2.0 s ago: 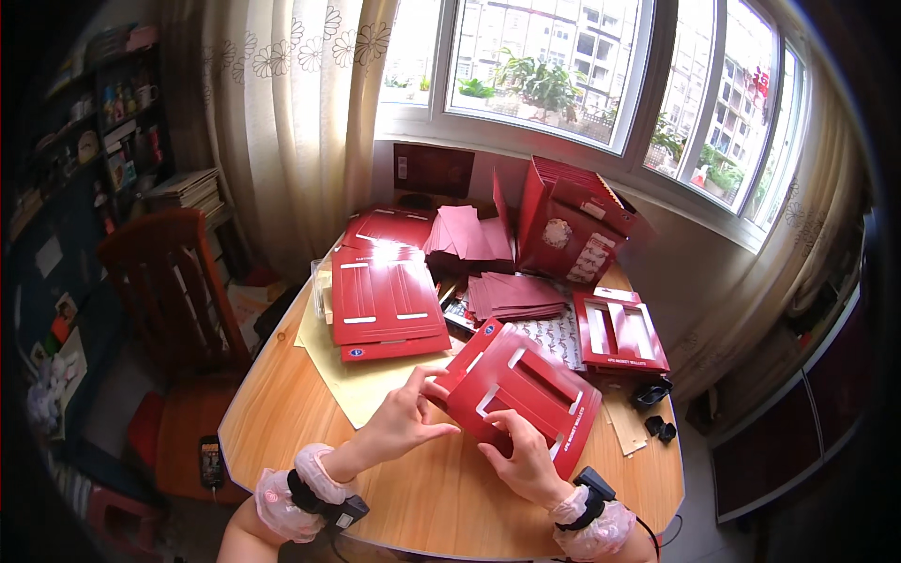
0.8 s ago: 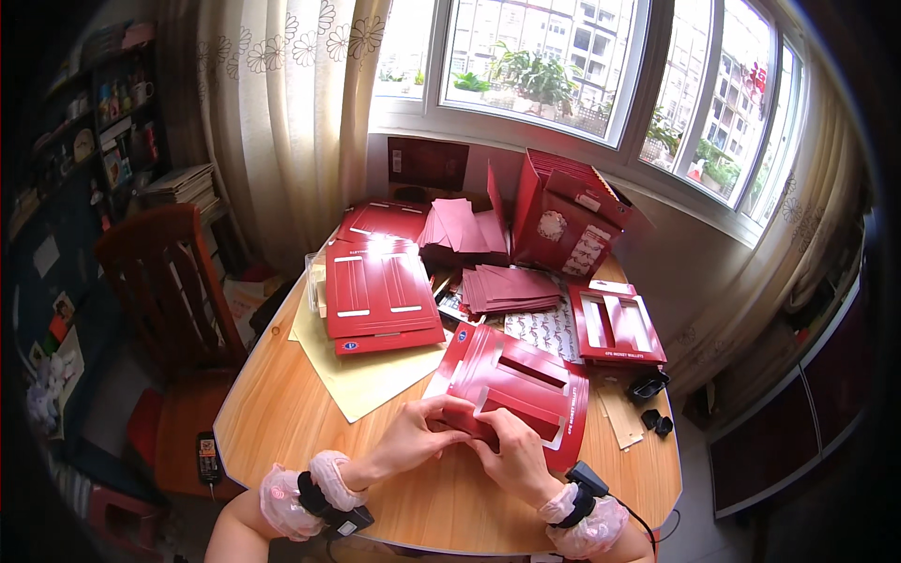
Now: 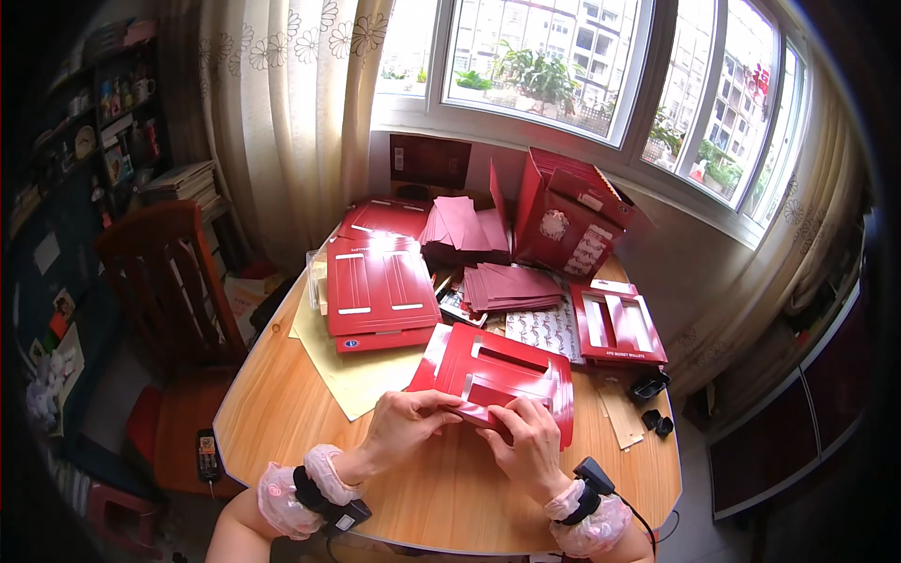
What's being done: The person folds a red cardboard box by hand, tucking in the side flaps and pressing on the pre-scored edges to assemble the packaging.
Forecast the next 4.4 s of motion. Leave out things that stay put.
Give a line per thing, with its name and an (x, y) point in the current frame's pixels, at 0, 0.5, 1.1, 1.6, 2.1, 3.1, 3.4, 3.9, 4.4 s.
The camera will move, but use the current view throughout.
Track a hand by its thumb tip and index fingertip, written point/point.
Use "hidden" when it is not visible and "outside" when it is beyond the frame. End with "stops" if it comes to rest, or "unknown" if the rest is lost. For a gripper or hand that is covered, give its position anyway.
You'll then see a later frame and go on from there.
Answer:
red cardboard money-wallet box with cut-out windows: (498, 383) (509, 384) (479, 376) (470, 381) (462, 380) (447, 377) (451, 381) (450, 384) (468, 388)
left hand: (453, 413)/(459, 398) (448, 409)/(439, 367) (455, 422)/(463, 406) (462, 433)/(463, 413) (459, 433)/(462, 419) (472, 427)/(468, 416) (479, 427)/(476, 416) (481, 432)/(475, 418) (474, 440)/(472, 421)
right hand: (485, 427)/(494, 406) (484, 426)/(490, 412) (490, 433)/(502, 410) (481, 435)/(485, 421) (490, 444)/(496, 421) (500, 431)/(503, 419) (494, 429)/(495, 416) (505, 430)/(496, 418) (487, 434)/(488, 420)

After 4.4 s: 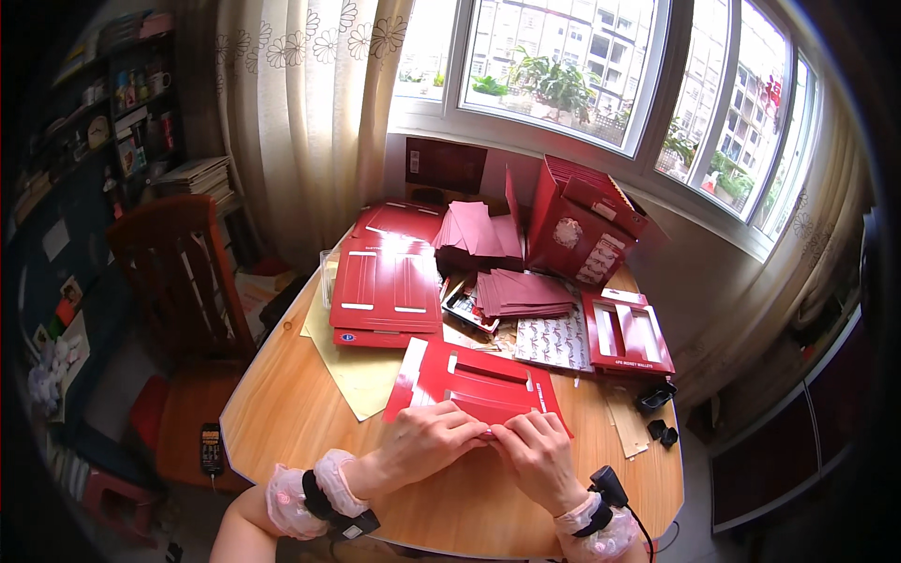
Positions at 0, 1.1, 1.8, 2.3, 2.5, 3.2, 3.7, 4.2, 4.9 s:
red cardboard money-wallet box with cut-out windows: (479, 393) (497, 396) (495, 400) (484, 385) (486, 384) (481, 391) (496, 382) (501, 393) (517, 391)
left hand: (482, 444)/(481, 426) (472, 433)/(473, 425) (467, 433)/(467, 428) (450, 404)/(446, 399) (450, 406)/(447, 400) (449, 412)/(468, 402) (435, 378)/(445, 369) (436, 386)/(448, 378) (429, 360)/(430, 333)
right hand: (495, 440)/(497, 425) (498, 437)/(498, 432) (496, 438)/(500, 433) (534, 425)/(534, 419) (542, 422)/(544, 415) (509, 453)/(515, 437) (546, 462)/(550, 464) (572, 380)/(558, 380) (580, 383)/(577, 372)

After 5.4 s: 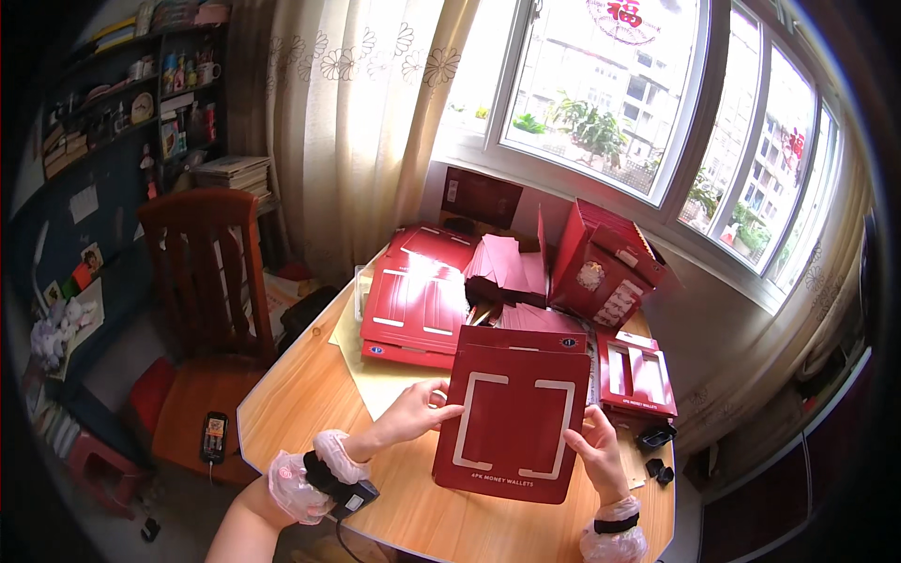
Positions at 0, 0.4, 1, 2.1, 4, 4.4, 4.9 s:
red cardboard money-wallet box with cut-out windows: (512, 417) (509, 422) (498, 445) (464, 513) (474, 513) (484, 495) (538, 435)
left hand: (464, 404)/(456, 393) (460, 402)/(466, 391) (462, 414)/(468, 399) (469, 465)/(468, 448) (444, 448)/(439, 447) (446, 415)/(449, 415) (466, 416)/(477, 408)
right hand: (565, 428)/(574, 415) (564, 428)/(571, 416) (580, 418)/(594, 402) (504, 472)/(510, 454) (528, 459)/(529, 463) (543, 445)/(542, 450) (598, 414)/(590, 421)

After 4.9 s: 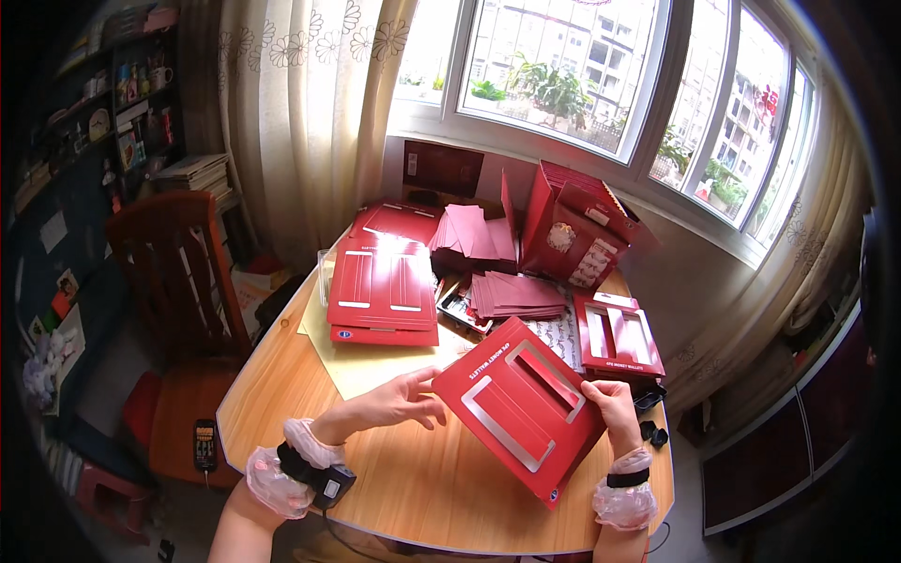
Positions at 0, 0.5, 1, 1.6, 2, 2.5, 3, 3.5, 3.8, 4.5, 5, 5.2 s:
red cardboard money-wallet box with cut-out windows: (522, 407) (517, 413) (500, 403) (511, 410) (513, 412) (512, 403) (509, 409) (502, 404) (500, 402) (495, 399) (490, 392) (488, 390)
left hand: (442, 394)/(455, 384) (450, 424)/(467, 409) (454, 409)/(465, 407) (462, 420)/(472, 414) (468, 442)/(477, 430) (471, 437)/(477, 424) (467, 434)/(472, 426) (462, 428)/(466, 418) (460, 424)/(465, 413) (457, 418)/(461, 404) (448, 406)/(454, 393) (447, 402)/(452, 397)
right hand: (583, 380)/(575, 388) (573, 383)/(567, 391) (534, 415)/(534, 403) (502, 460)/(499, 430) (496, 469)/(491, 440) (495, 451)/(503, 435) (489, 452)/(490, 426) (499, 454)/(500, 421) (498, 464)/(500, 431) (494, 456)/(501, 424) (509, 439)/(498, 420) (510, 435)/(497, 416)

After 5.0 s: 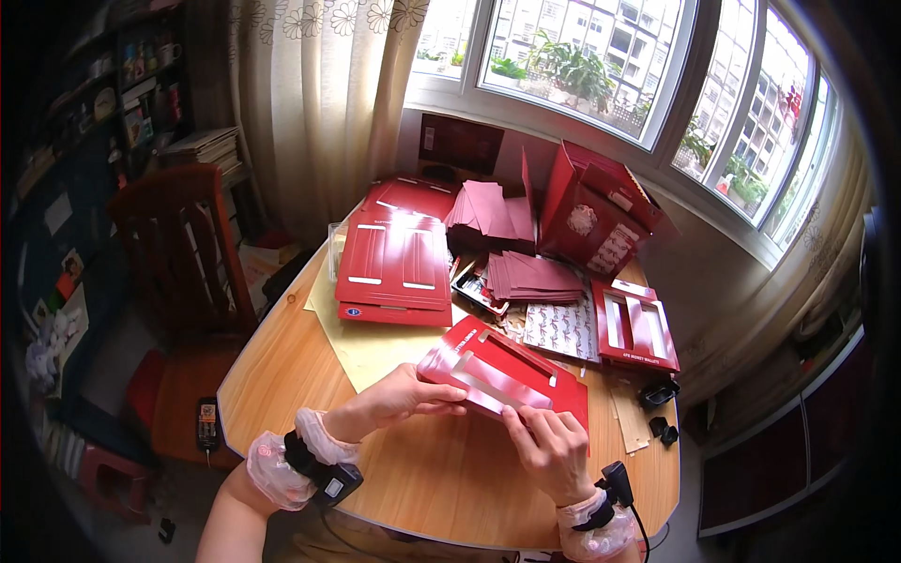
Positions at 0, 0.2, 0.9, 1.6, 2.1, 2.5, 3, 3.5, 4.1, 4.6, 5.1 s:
red cardboard money-wallet box with cut-out windows: (503, 377) (501, 375) (499, 375) (494, 375) (509, 372) (516, 370) (512, 363) (492, 349) (523, 361) (549, 345) (489, 354)
left hand: (458, 390)/(464, 376) (458, 386)/(462, 381) (465, 404)/(490, 392) (462, 397)/(482, 386) (448, 381)/(463, 371) (442, 370)/(453, 361) (437, 368)/(454, 359) (425, 342)/(434, 335) (448, 355)/(438, 307) (445, 341)/(435, 314) (439, 327)/(436, 310)
right hand: (521, 428)/(510, 407) (521, 424)/(509, 403) (526, 423)/(517, 402) (538, 423)/(534, 403) (561, 410)/(559, 397) (577, 401)/(574, 392) (567, 404)/(570, 393) (597, 385)/(605, 381) (575, 390)/(581, 382) (602, 399)/(612, 389) (477, 434)/(495, 405)

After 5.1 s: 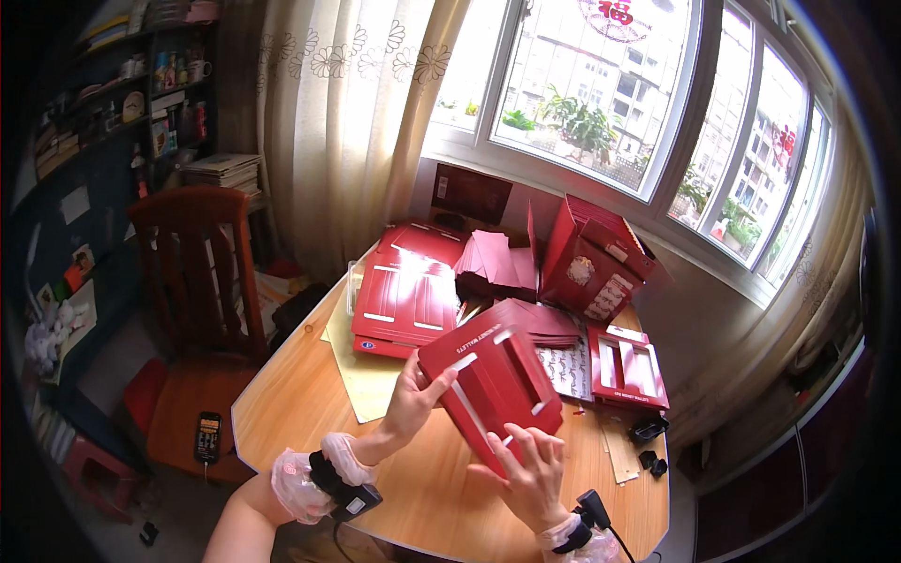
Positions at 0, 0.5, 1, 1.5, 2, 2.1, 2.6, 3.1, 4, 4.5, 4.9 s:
red cardboard money-wallet box with cut-out windows: (494, 390) (502, 444) (501, 450) (489, 450) (501, 463) (499, 461) (494, 465) (500, 466) (495, 464) (492, 469) (498, 478)
left hand: (451, 364)/(448, 350) (459, 380)/(446, 359) (457, 380)/(452, 369) (449, 380)/(442, 367) (452, 393)/(451, 391) (450, 393)/(451, 391) (448, 392)/(453, 393) (458, 403)/(460, 398) (460, 397)/(461, 390) (459, 398)/(459, 395) (458, 403)/(458, 408)
right hand: (480, 462)/(498, 435) (554, 417)/(570, 385) (603, 410)/(604, 393) (552, 417)/(559, 398) (556, 423)/(572, 396) (555, 422)/(573, 396) (551, 428)/(555, 407) (556, 426)/(570, 409) (565, 420)/(575, 413) (561, 421)/(563, 420) (564, 418)/(561, 422)

